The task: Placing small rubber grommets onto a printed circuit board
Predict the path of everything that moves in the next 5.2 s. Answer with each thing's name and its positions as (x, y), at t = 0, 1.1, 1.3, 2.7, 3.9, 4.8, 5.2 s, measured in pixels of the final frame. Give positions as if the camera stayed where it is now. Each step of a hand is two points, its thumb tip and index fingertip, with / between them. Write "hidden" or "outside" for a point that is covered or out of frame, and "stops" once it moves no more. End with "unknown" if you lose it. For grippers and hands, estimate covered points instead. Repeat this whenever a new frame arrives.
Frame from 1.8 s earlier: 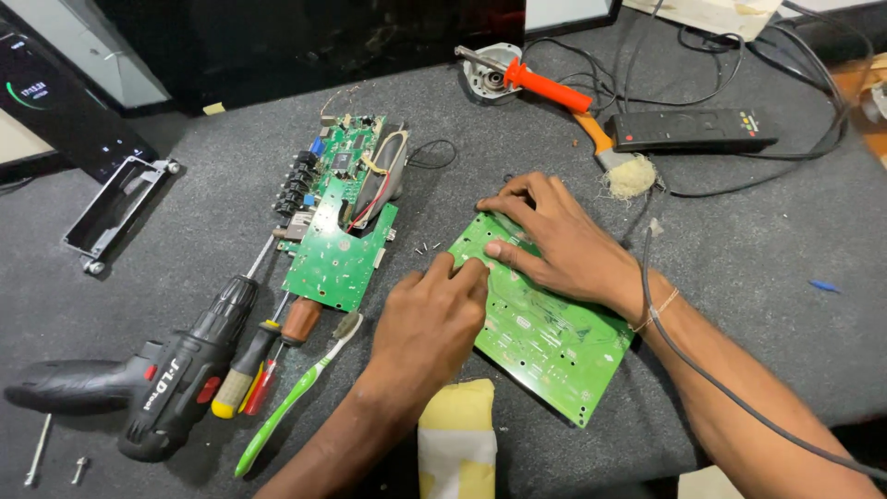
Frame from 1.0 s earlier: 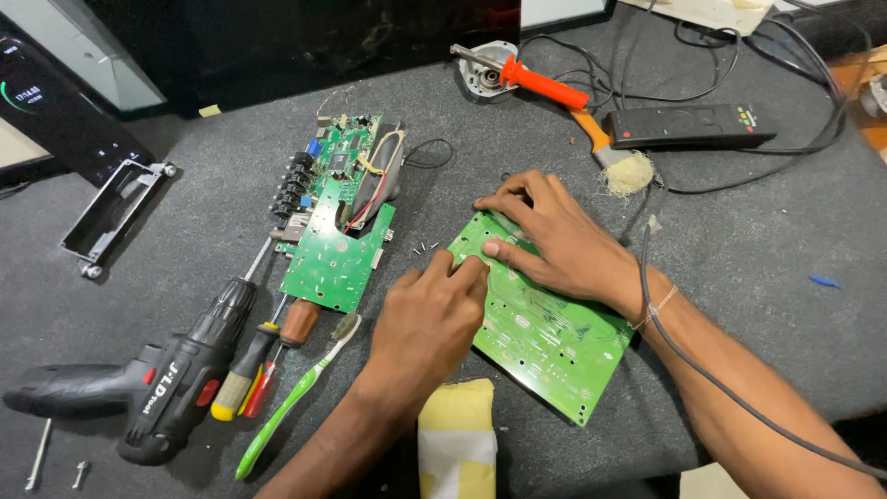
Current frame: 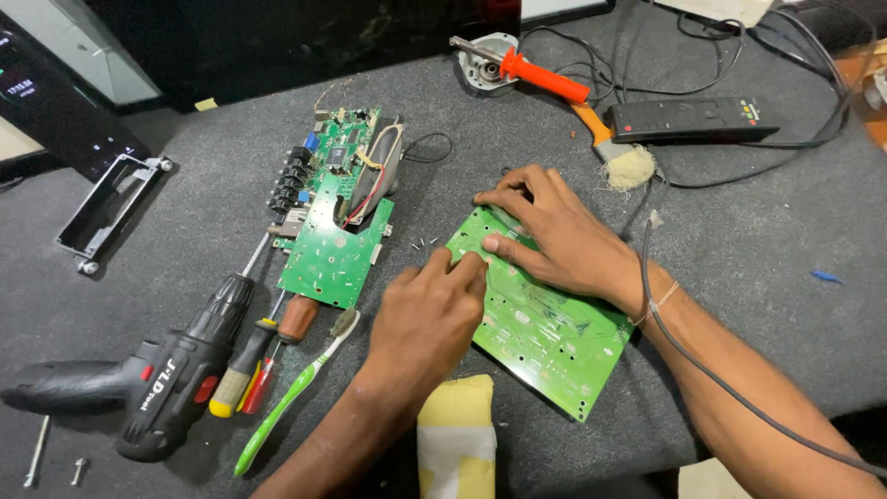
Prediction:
light green rectangular circuit board: (539, 312) (538, 313) (536, 311) (537, 313) (526, 312) (509, 298) (506, 298)
left hand: (461, 285)/(473, 281) (461, 280)/(472, 281) (460, 282)/(469, 283) (460, 282)/(473, 280) (440, 242)/(451, 224) (440, 238)/(443, 222) (435, 236)/(440, 218)

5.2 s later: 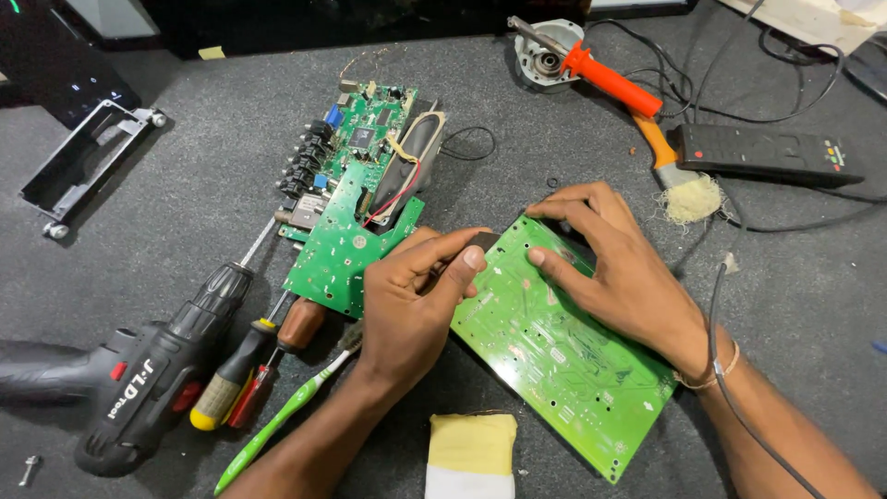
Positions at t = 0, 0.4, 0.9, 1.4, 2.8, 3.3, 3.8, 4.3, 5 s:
light green rectangular circuit board: (563, 345) (563, 343) (568, 341) (568, 341) (568, 341) (558, 340) (550, 341) (546, 346) (542, 346)
thin dark cutter blade: (466, 255) (465, 263) (457, 283) hidden (491, 282) (515, 262) (558, 301) (571, 294) (568, 297)
left hand: (479, 254)/(485, 233) (481, 259)/(492, 238) (481, 261)/(495, 244) (504, 297)/(519, 274) (514, 293)/(510, 285) (502, 283)/(488, 239) (503, 299)/(491, 240) (503, 299)/(490, 246) (503, 297)/(488, 247)
right hand: (533, 255)/(527, 213) (541, 246)/(533, 214) (585, 195)/(577, 200) (634, 226)/(598, 229) (532, 305)/(515, 274) (558, 280)/(521, 250) (576, 309)/(554, 291) (583, 305)/(529, 289) (582, 300)/(523, 290)

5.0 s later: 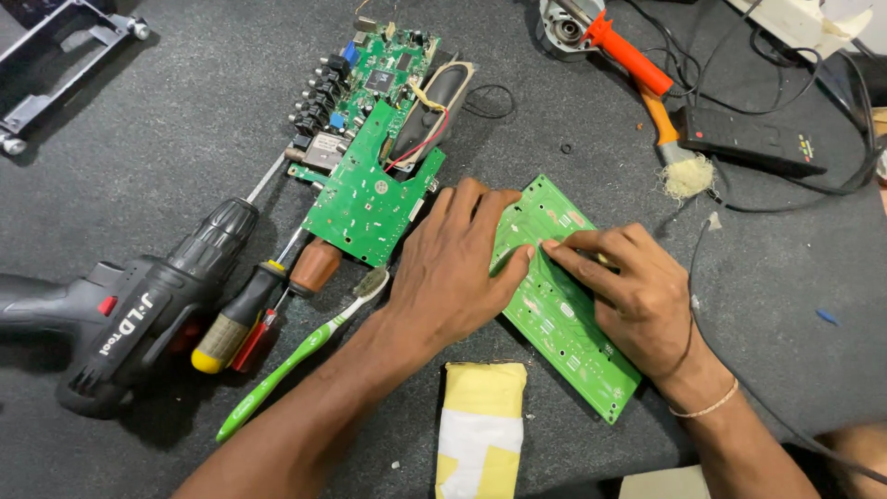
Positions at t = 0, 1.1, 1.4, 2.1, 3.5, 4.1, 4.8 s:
right hand: (597, 257)/(545, 244) (586, 254)/(545, 242) (586, 256)/(544, 241) (595, 263)/(543, 243) (585, 270)/(546, 255) (575, 267)/(545, 256) (579, 262)/(541, 249)

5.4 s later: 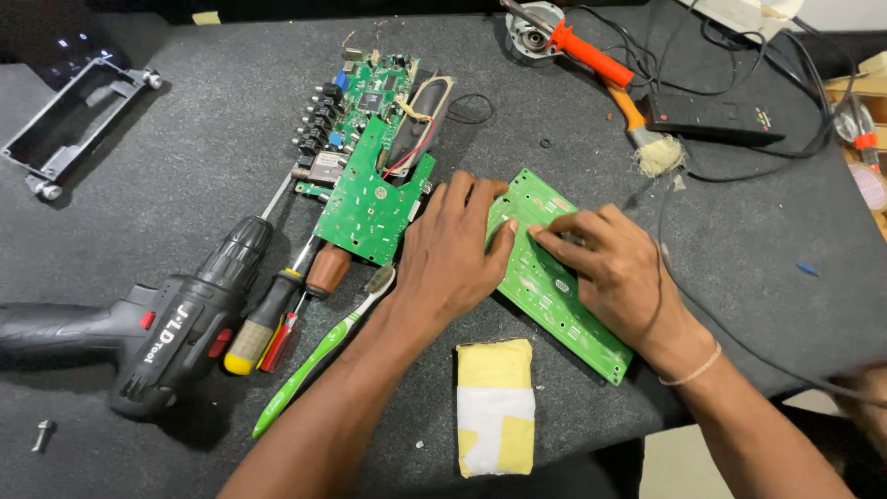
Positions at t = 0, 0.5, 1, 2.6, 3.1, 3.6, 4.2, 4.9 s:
light green rectangular circuit board: (556, 276) (557, 277) (558, 276) (569, 288) stops
thin dark cutter blade: (570, 237) (568, 237) (569, 246) (593, 165) (572, 167) (578, 171) (589, 168) (586, 182)
left hand: (511, 227)/(503, 193) (509, 228)/(503, 196) (510, 226)/(504, 193) (668, 352)/(599, 381) unknown
right hand: (573, 251)/(537, 240) (570, 248)/(535, 240) (572, 257)/(535, 250) (571, 156)/(557, 143) (556, 162)/(542, 148) (558, 164)/(544, 151) (568, 162)/(556, 144) (558, 172)/(546, 158)

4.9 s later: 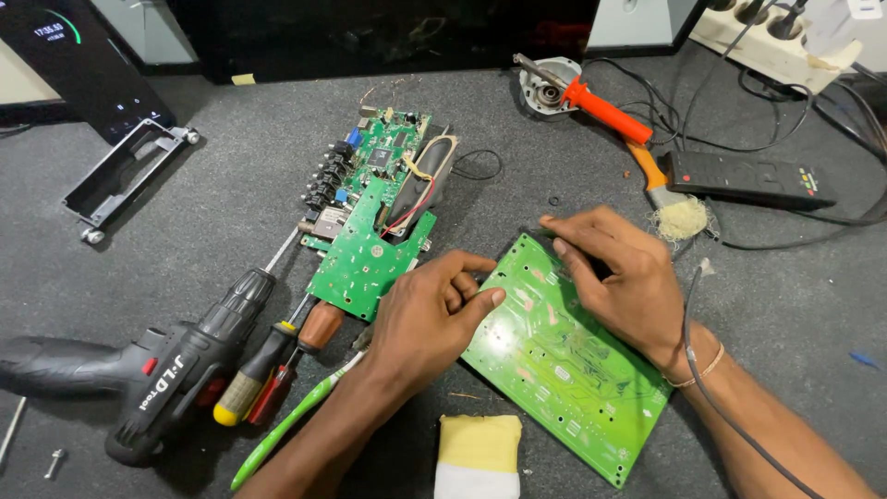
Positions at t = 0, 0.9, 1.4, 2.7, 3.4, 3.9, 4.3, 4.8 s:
left hand: (493, 298)/(492, 270) (501, 277)/(510, 271) (495, 275)/(505, 269) (499, 281)/(509, 263) (501, 284)/(508, 265) (501, 284)/(510, 266) (502, 284)/(506, 258) (504, 286)/(505, 255)

